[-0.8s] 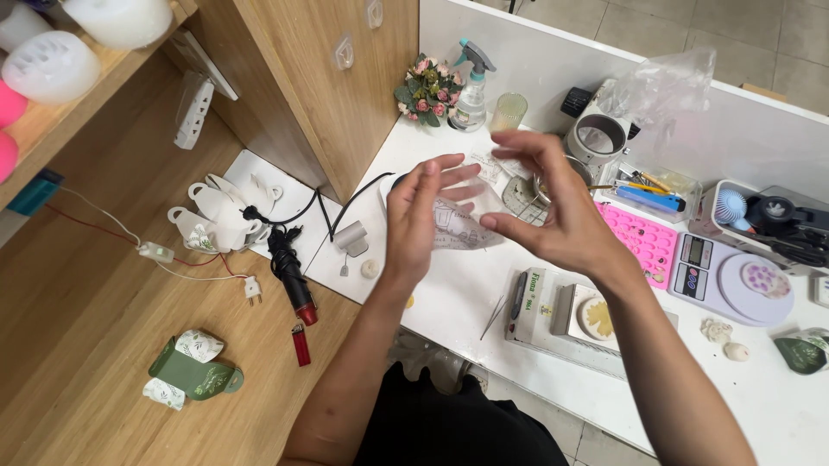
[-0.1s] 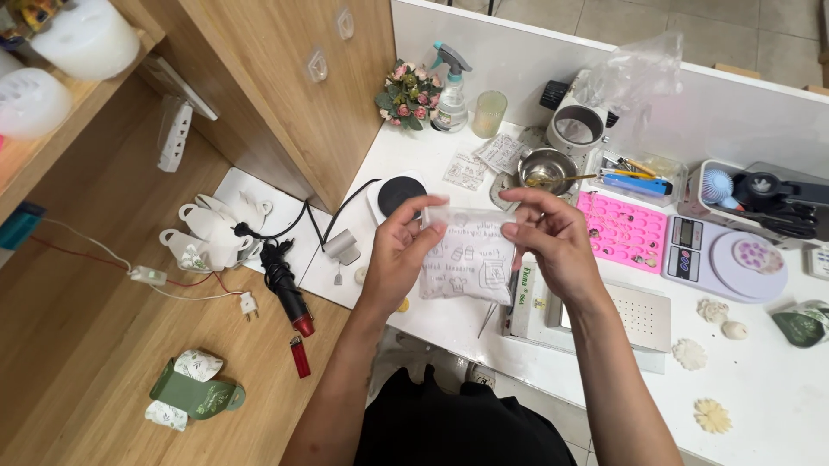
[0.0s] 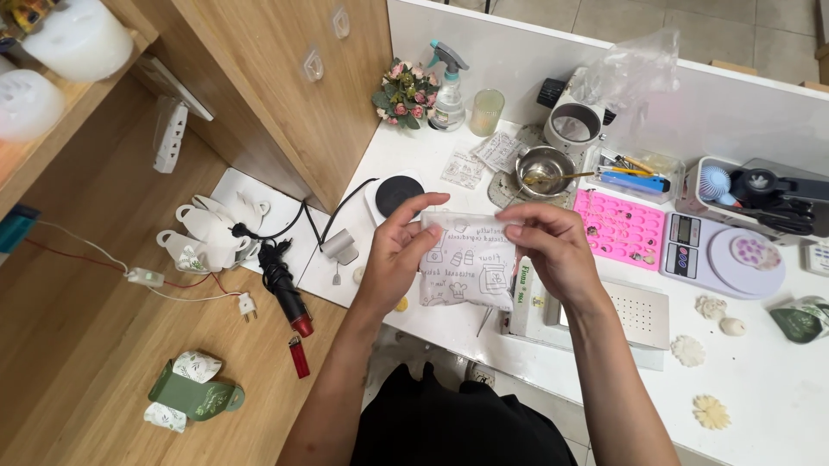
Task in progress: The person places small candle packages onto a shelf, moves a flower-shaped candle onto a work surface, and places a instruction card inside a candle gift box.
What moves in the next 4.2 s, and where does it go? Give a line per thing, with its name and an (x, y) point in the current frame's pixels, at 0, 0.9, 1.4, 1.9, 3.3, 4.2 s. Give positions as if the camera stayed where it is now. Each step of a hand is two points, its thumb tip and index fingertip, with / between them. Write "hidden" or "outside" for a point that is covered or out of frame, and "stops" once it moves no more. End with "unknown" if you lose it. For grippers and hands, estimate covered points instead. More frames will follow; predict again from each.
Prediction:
translucent printed paper candle pouch: (466, 260) (429, 287) (366, 320) (308, 363) (263, 335) (277, 318)
left hand: (436, 232)/(445, 202) (415, 262)/(415, 236) (334, 324)/(318, 295) (277, 385)/(280, 362) (265, 382)/(252, 341) (276, 339)/(265, 324)
right hand: (512, 231)/(502, 215) (454, 264)/(436, 226) (370, 301)/(382, 290) (320, 336)/(294, 333) (295, 330)/(293, 330) (297, 290)/(282, 268)

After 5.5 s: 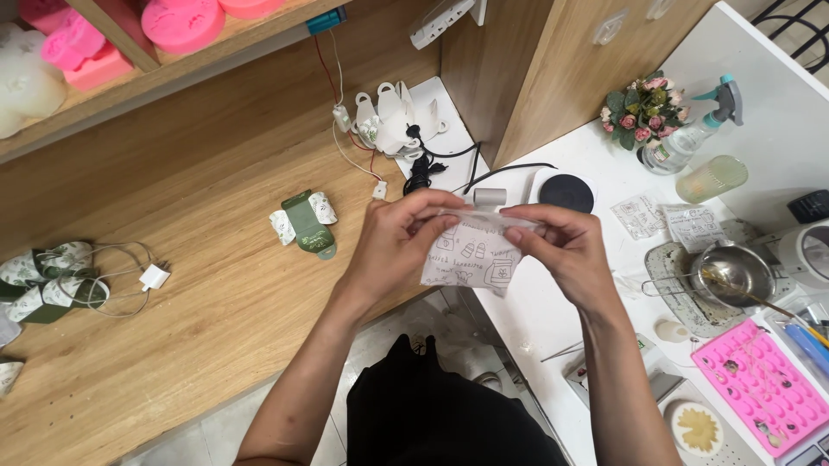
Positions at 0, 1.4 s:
left hand: (452, 221)/(461, 194) (452, 242)/(461, 230)
right hand: (511, 238)/(504, 217) (501, 237)/(491, 234)

